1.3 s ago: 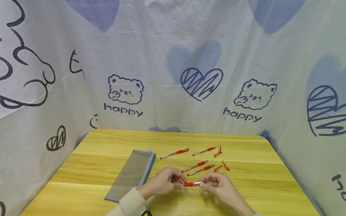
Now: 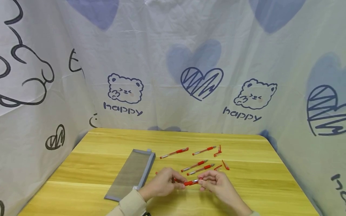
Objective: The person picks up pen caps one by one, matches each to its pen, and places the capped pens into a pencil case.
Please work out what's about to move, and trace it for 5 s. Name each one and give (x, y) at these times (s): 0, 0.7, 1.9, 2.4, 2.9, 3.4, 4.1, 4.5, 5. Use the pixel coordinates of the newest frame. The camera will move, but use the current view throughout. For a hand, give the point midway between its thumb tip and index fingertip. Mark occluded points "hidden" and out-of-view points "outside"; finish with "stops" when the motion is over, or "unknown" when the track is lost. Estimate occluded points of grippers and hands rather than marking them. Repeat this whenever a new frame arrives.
red gel pen: (181, 185) (180, 189) (181, 190) (182, 191) (182, 190) (182, 186) (180, 182) (176, 174) (173, 166)
clear pen cap with red clip: (196, 181) (195, 183) (196, 185) (197, 184) (196, 184) (196, 181) (194, 177) (188, 169) (184, 160)
left hand: (185, 182) (185, 183) (185, 185) (186, 186) (186, 185) (186, 180) (183, 178) (178, 171) (175, 162)
right hand: (197, 176) (196, 179) (196, 180) (197, 180) (196, 179) (196, 175) (194, 172) (197, 169) (201, 169)

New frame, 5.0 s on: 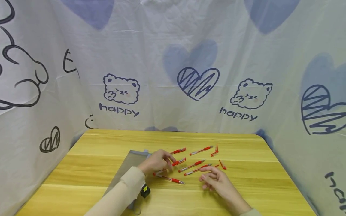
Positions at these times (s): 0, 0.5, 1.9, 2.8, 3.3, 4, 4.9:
left hand: (172, 163) (172, 160) (172, 159) (170, 171) (170, 177) stops
right hand: (199, 169) (203, 169) (204, 169) (209, 165) (213, 164) (221, 160) (223, 160)

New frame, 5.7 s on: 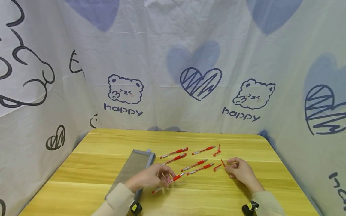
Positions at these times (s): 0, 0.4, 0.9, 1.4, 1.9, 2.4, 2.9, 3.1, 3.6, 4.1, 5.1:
clear pen cap with red clip: (224, 164) (224, 163) (224, 163) (223, 163) (224, 164) (226, 165) (226, 165) (227, 164) (227, 165) (222, 166) (206, 176)
right hand: (222, 162) (221, 162) (222, 162) (222, 163) (224, 164) (225, 165) (225, 164) (227, 164) (226, 162) (220, 162) (206, 170)

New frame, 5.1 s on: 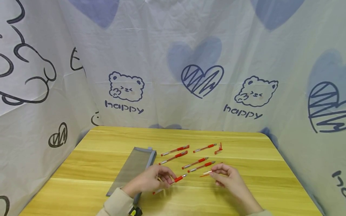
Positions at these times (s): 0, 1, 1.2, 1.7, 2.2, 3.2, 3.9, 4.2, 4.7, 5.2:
red gel pen: (170, 184) (175, 188) (175, 189) (177, 190) stops
clear pen cap with red clip: (207, 173) (197, 180) (197, 181) (194, 184) (193, 185) stops
left hand: (172, 179) (176, 185) (177, 185) (178, 186) (177, 187) (180, 187) stops
right hand: (207, 168) (199, 175) (198, 176) (195, 178) (194, 180) (192, 181) stops

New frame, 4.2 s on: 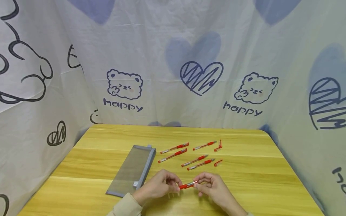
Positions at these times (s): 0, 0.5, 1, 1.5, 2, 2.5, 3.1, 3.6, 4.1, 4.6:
red gel pen: (176, 189) (177, 190) (177, 191) (177, 191) (179, 193) (178, 191) (175, 183) (171, 170) (169, 165) (168, 164)
clear pen cap with red clip: (191, 184) (191, 184) (191, 185) (192, 185) (192, 184) (191, 184) (189, 177) (183, 165) (180, 160) (180, 160)
left hand: (179, 184) (179, 184) (180, 185) (180, 185) (182, 187) (182, 185) (178, 178) (174, 167) (172, 161) (171, 159)
right hand: (192, 179) (191, 180) (191, 180) (191, 180) (192, 180) (192, 178) (194, 175) (197, 173) stops

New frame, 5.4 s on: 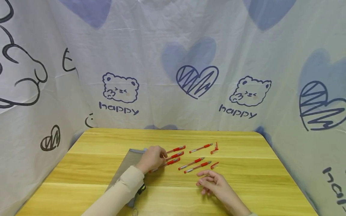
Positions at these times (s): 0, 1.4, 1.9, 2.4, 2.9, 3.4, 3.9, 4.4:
left hand: (165, 157) (175, 159) (182, 162) (184, 161) (187, 160) (188, 160) stops
right hand: (196, 174) (205, 170) (213, 165) (219, 162) (220, 161) stops

